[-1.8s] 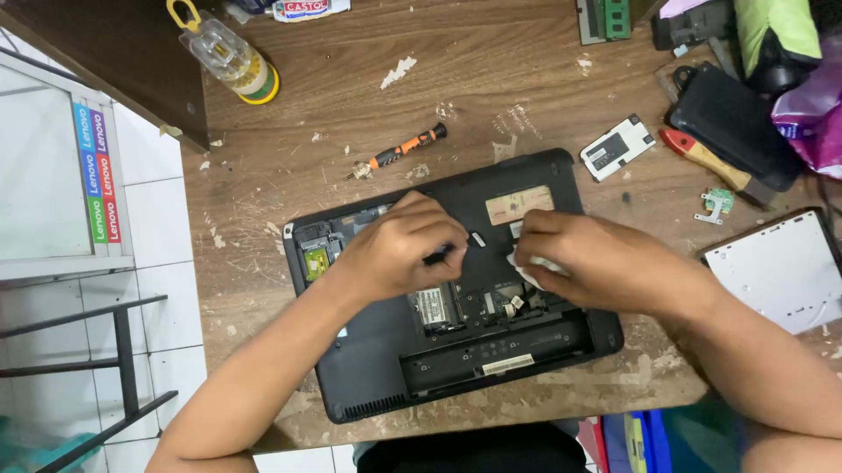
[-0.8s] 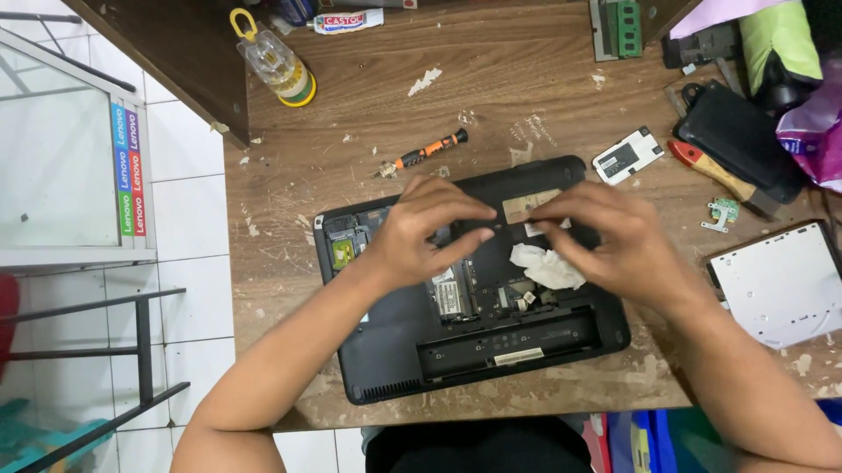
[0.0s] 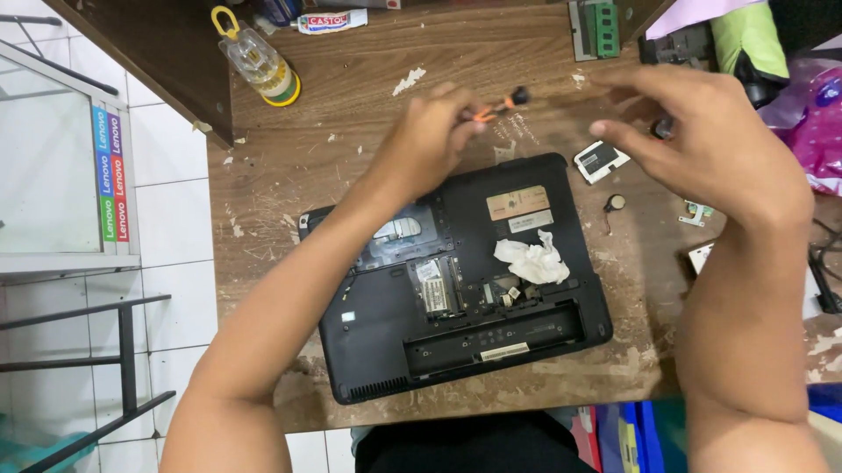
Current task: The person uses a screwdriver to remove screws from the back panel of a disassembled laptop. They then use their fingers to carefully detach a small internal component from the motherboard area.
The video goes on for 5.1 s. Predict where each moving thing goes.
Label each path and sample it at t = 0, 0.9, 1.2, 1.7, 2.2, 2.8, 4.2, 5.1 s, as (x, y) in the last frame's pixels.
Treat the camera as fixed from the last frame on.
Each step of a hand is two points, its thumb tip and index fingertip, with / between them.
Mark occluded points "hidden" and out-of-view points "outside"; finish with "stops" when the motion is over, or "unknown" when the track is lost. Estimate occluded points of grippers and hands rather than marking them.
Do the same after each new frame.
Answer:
orange and black screwdriver: (492, 110) (617, 102) (605, 114) hidden hidden (622, 101) (614, 100) (605, 112)
left hand: (480, 125)/(480, 125) (590, 133)/(594, 122) (588, 137)/(600, 127) (586, 143)/(615, 126) (596, 145)/(577, 132) (598, 136)/(612, 112) (602, 139)/(620, 77) (592, 131)/(611, 112)
right hand: (599, 132)/(595, 83) (609, 108)/(618, 97) (597, 119)/(617, 111) (585, 139)/(624, 133) (567, 132)/(610, 116) (594, 124)/(605, 82) (585, 129)/(603, 95) (624, 112)/(595, 84)

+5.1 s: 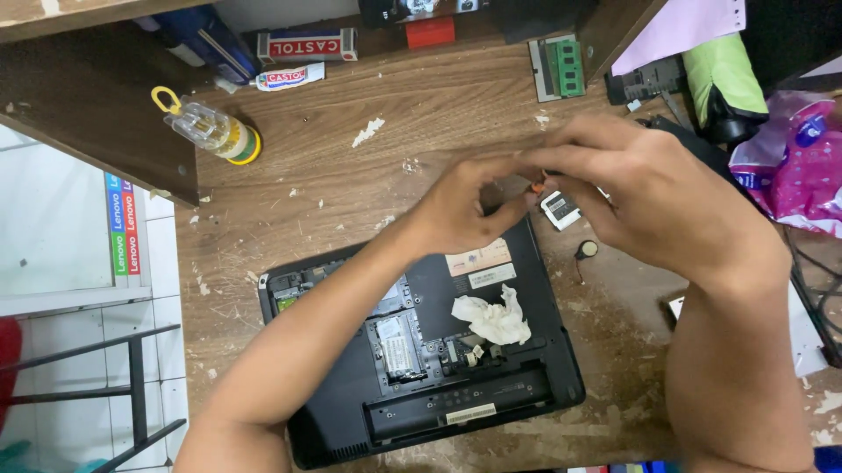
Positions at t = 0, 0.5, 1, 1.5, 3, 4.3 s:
left hand: (536, 196)/(554, 176) (540, 205)/(534, 195) (557, 213)/(549, 176) (555, 212)/(567, 137) (557, 211)/(567, 162) (560, 214)/(538, 190)
right hand: (556, 186)/(522, 159) (543, 199)/(512, 151) (544, 190)/(510, 165) (554, 197)/(516, 159) (553, 187)/(520, 170) (532, 188)/(536, 171)

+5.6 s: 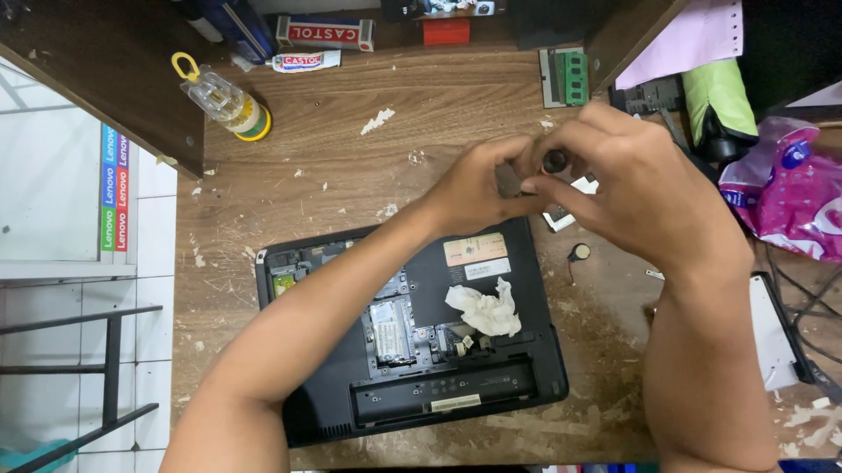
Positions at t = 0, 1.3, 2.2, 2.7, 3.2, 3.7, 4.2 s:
orange and black screwdriver: (547, 168) (540, 183) (546, 179) (549, 176) (539, 177) (544, 174) (549, 179)
left hand: (553, 205)/(531, 187) (546, 199)/(551, 182) (554, 210)/(551, 171) (555, 206)/(542, 180) (548, 201)/(527, 185) (552, 201)/(538, 189) (550, 205)/(525, 191)
right hand: (535, 184)/(537, 161) (552, 191)/(528, 165) (543, 180)/(540, 147) (545, 176)/(550, 153) (536, 181)/(568, 167) (540, 183)/(544, 161) (537, 180)/(548, 156)

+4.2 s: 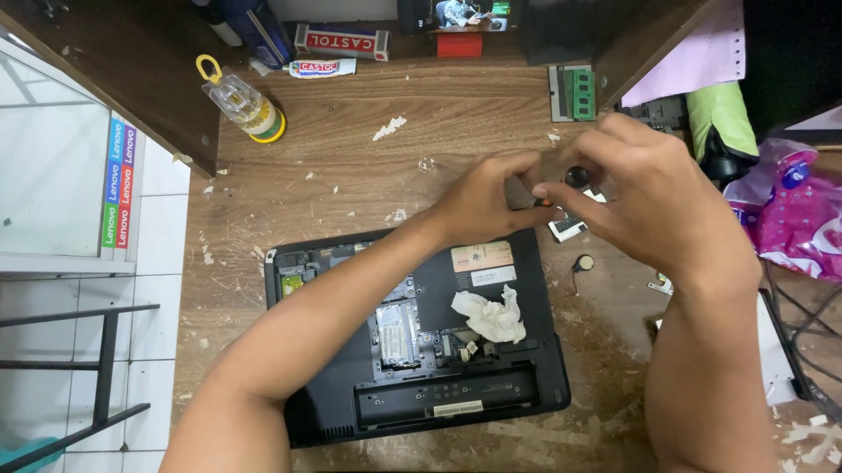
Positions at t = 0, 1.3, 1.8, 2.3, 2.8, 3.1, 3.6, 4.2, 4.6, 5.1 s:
left hand: (560, 214)/(535, 200) (562, 210)/(572, 182) (561, 211)/(563, 206) (559, 212)/(567, 197) (558, 209)/(568, 187) (562, 220)/(548, 195) (564, 223)/(549, 200) (562, 217)/(572, 183) (564, 221)/(561, 195) (561, 214)/(560, 193)
right hand: (549, 190)/(560, 166) (568, 193)/(554, 179) (574, 192)/(556, 177) (565, 202)/(556, 175) (556, 200)/(556, 183) (553, 189)/(566, 172) (556, 200)/(553, 180) (568, 200)/(548, 187) (561, 196)/(557, 175) (559, 205)/(549, 179)

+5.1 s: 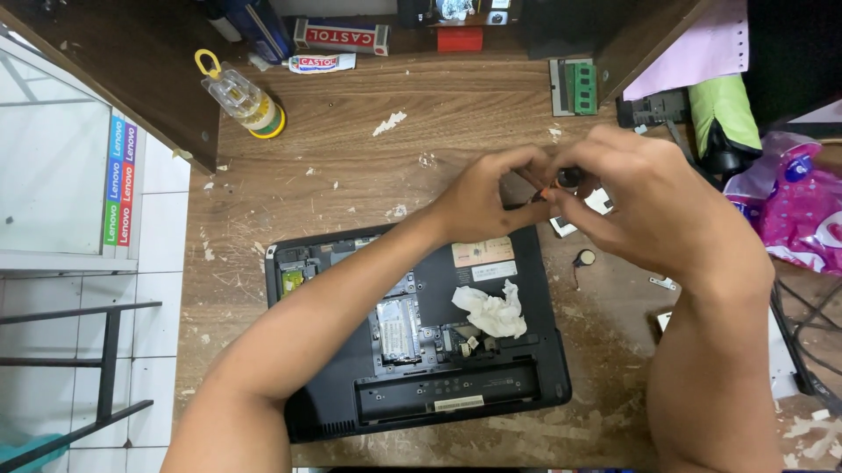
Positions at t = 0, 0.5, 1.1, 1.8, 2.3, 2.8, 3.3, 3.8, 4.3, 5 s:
orange and black screwdriver: (553, 189) (559, 188) (557, 190) (559, 190) (558, 197) (558, 198) (562, 191) (565, 189) (560, 189) (576, 196)
left hand: (561, 209)/(559, 188) (564, 215)/(555, 195) (559, 213)/(571, 188) (555, 210)/(547, 198) (556, 217)/(552, 201) (555, 219)/(554, 202) (557, 210)/(554, 199) (560, 210)/(560, 194) (558, 209)/(570, 188) (560, 211)/(551, 207)
right hand: (558, 200)/(549, 174) (559, 195)/(549, 179) (560, 198)/(546, 184) (552, 200)/(556, 175) (551, 213)/(551, 191) (547, 217)/(550, 192) (553, 208)/(554, 187) (573, 197)/(563, 177) (567, 195)/(563, 179) (556, 207)/(570, 174)

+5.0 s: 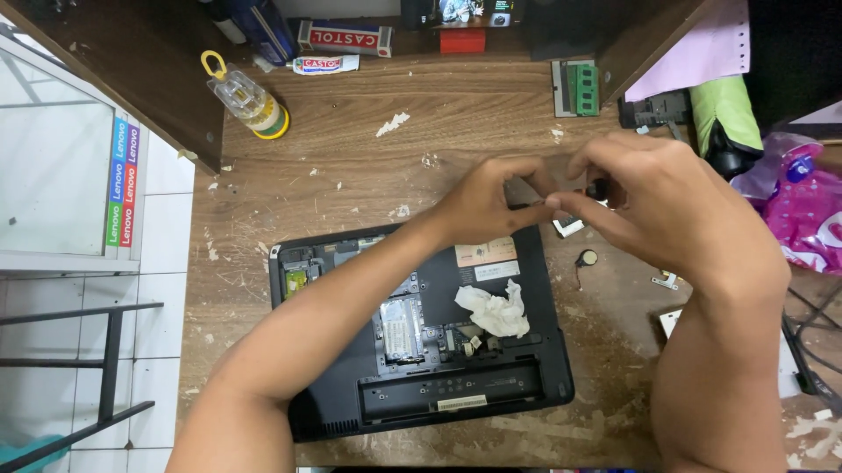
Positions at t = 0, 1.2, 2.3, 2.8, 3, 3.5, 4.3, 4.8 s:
orange and black screwdriver: (579, 196) (561, 194) (558, 192) (558, 189) (560, 186) (567, 191) (555, 194) (549, 195)
left hand: (563, 210)/(554, 207) (561, 210)/(571, 198) (562, 210)/(572, 193) (562, 202)/(575, 191) (563, 209)/(544, 205) (561, 209)/(543, 197) (561, 215)/(560, 199) (557, 214)/(559, 199)
right hand: (559, 206)/(573, 174) (576, 202)/(560, 186) (574, 202)/(548, 184) (577, 193)/(545, 175) (547, 201)/(551, 182) (547, 198)/(555, 178) (563, 194)/(556, 175) (555, 205)/(543, 183)

